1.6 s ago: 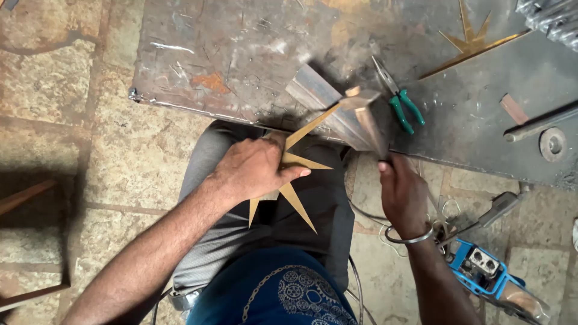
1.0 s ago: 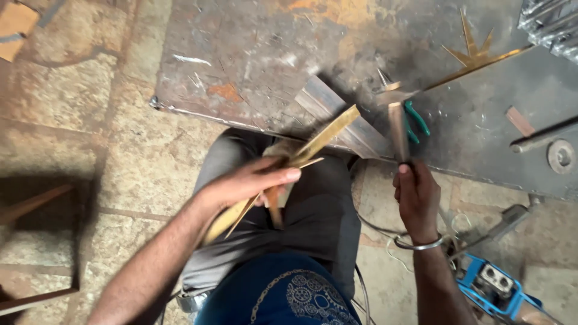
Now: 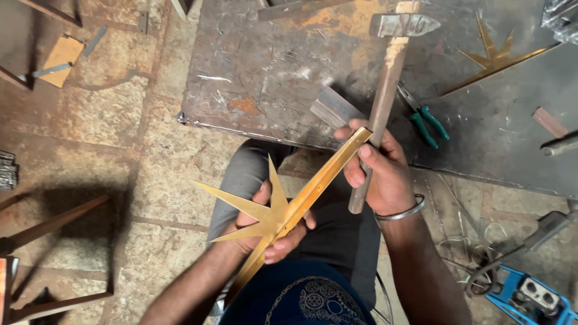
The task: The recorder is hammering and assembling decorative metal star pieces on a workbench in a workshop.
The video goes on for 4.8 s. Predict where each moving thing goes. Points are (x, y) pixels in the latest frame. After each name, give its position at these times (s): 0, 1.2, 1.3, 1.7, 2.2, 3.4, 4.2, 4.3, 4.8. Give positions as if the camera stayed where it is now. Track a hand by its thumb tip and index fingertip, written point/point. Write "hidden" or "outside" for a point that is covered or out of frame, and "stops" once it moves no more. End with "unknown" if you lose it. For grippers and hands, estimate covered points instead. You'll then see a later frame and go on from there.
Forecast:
brass strip with star: (284, 217) (288, 172) (299, 189) (320, 188) (274, 154) (296, 85) (304, 88) stops
wooden-handled hammer: (385, 95) (404, 105) (413, 101) (497, 122) (434, 111) (445, 170) (418, 152) (411, 143) (420, 149)
left hand: (261, 182)/(309, 225) (254, 152)/(259, 134) (250, 157)/(270, 156) (249, 170)/(238, 157) (262, 178)/(263, 184) (287, 86)/(280, 78) (288, 101)/(264, 89) (293, 101)/(272, 85) (291, 102)/(269, 87)
right hand: (366, 146)/(356, 125) (382, 137)/(378, 139) (383, 146)/(373, 135) (431, 168)/(424, 161) (402, 154)/(412, 138) (416, 195)/(425, 187) (422, 180)/(428, 168) (416, 173)/(424, 159) (417, 179)/(424, 177)

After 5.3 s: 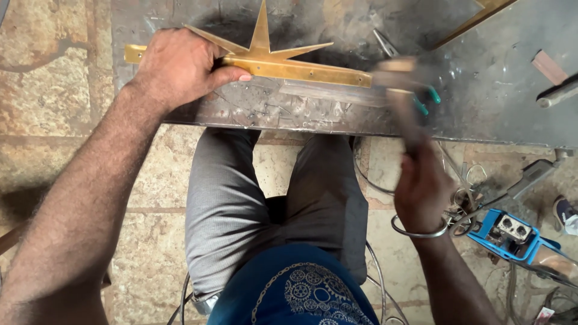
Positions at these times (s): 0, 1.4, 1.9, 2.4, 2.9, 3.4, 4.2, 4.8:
brass strip with star: (258, 62) (257, 64) (259, 64) (261, 63) (260, 66) (260, 64) (235, 81) (246, 168)
wooden-handled hammer: (406, 113) (403, 119) (416, 120) (387, 112) (400, 110) (418, 107) (417, 128) (363, 101)
left hand: (245, 80)/(216, 68) (246, 85)/(227, 64) (245, 84)/(220, 67) (246, 83)/(220, 70) (247, 85)/(213, 74) (246, 84)/(216, 71) (222, 108)/(211, 85) (222, 179)/(233, 183)
right hand: (407, 155)/(416, 137) (407, 155)/(419, 134) (415, 161)/(427, 141) (397, 151)/(408, 130) (408, 150)/(424, 128) (422, 149)/(436, 132) (409, 156)/(402, 147) (320, 169)/(318, 150)

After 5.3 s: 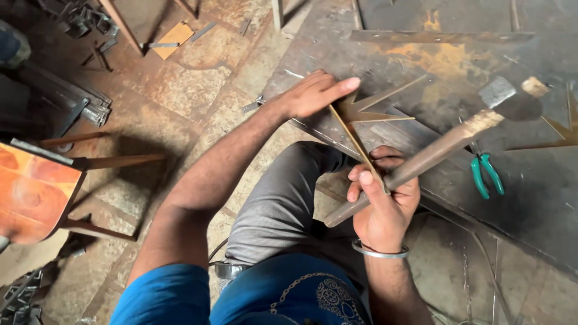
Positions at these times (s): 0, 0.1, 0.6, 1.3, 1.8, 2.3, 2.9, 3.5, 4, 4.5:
brass strip with star: (350, 125) (348, 126) (351, 124) (359, 110) (379, 104) stops
wooden-handled hammer: (441, 149) (437, 148) (445, 144) (501, 187) (479, 196) (479, 181) (489, 180) (463, 165) (510, 188) (521, 198)
left hand: (352, 84)/(319, 102) (355, 84)/(321, 103) (354, 88)/(315, 104) (349, 123)/(329, 104) (367, 113)/(350, 93) (367, 115)/(344, 96) (367, 113)/(351, 93) stops
right hand: (363, 176)/(381, 165) (361, 177)/(378, 166) (370, 177)/(385, 166) (454, 201)/(463, 194) (474, 228)/(483, 222) (476, 214)/(496, 195) (480, 209)/(503, 195) (462, 199)/(478, 178) (496, 217)/(522, 203) (500, 224)/(522, 212)

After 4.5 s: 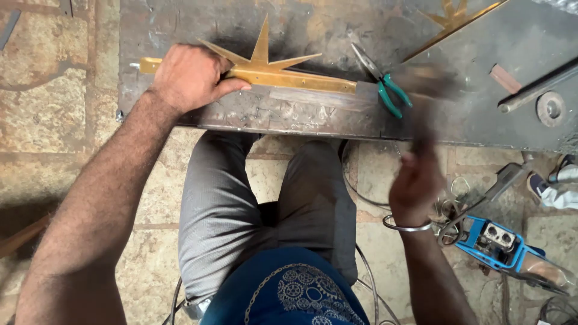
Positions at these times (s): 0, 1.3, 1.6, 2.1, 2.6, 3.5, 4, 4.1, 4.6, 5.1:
brass strip with star: (257, 72) (239, 83) (227, 150) (191, 142) (200, 145) (175, 146) (177, 169) (172, 166) (177, 140) (181, 135)
wooden-handled hammer: (423, 122) (407, 109) (384, 105) (302, 151) (308, 166) (330, 161) (321, 157) (320, 160) (324, 171) (326, 166)
left hand: (249, 91)/(220, 73) (229, 105)/(199, 97) (203, 146)/(211, 149) (176, 90)/(186, 125) (198, 82)/(176, 118) (161, 119)/(141, 114) (164, 153)/(132, 117) (164, 149)/(123, 106) (196, 148)/(113, 84) (205, 142)/(117, 79)
right hand: (414, 155)/(427, 137) (403, 138)/(402, 129) (348, 151)/(341, 113) (254, 212)/(251, 184) (250, 221)/(252, 199) (284, 218)/(278, 165) (276, 224)/(267, 184) (272, 226)/(264, 183) (267, 233)/(264, 191) (267, 234)/(264, 190)

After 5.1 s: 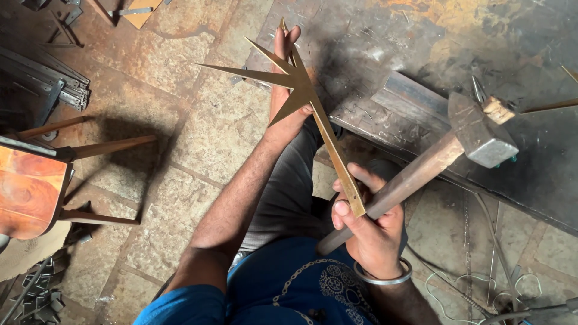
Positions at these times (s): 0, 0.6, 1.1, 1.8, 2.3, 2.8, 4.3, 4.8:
brass strip with star: (307, 95) (301, 128) (322, 76) (301, 65) (257, 62) (245, 40) (222, 36) (225, 32)
wooden-handled hammer: (426, 167) (467, 163) (456, 211) (437, 227) (349, 190) (358, 165) (357, 159) (356, 159)
left hand: (319, 110)/(276, 38) (291, 143)/(263, 104) (279, 32)/(214, 10) (277, 9)/(294, 25) outside/(236, 11) outside outside outside
right hand: (341, 208)/(355, 168) (392, 181)/(394, 153) (405, 187)/(420, 163) (372, 213)/(383, 196) (331, 204)/(331, 186) (349, 151)/(349, 156) (349, 140)/(346, 143) (348, 140)/(346, 142)

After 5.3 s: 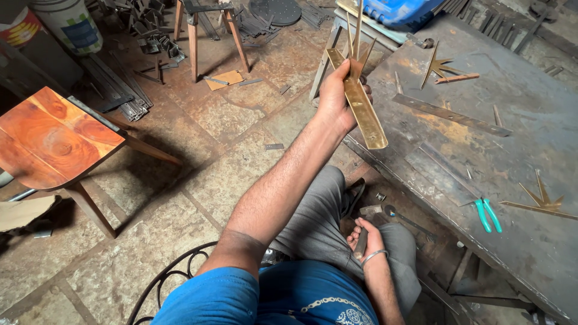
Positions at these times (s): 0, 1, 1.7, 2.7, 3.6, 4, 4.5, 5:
brass strip with star: (358, 92) (360, 94) (360, 94) (372, 107) (322, 107) (301, 112) (315, 132) (367, 173)
wooden-handled hammer: (363, 237) (363, 236) (363, 237) (483, 159) (448, 192) (438, 199) (457, 214) (536, 221)
left hand: (346, 60)/(356, 69) (348, 62)/(359, 70) (347, 64)/(358, 71) (364, 75)/(374, 86) (302, 86)/(315, 85) (278, 91)/(295, 90) (319, 114)/(323, 99) (311, 155)/(336, 156)
right hand: (361, 218)/(358, 221) (361, 219)/(358, 222) (360, 219)/(357, 222) (398, 191)/(425, 150) (384, 210)/(406, 187) (375, 224)/(395, 196) (401, 211)/(422, 201) (468, 211)/(495, 207)

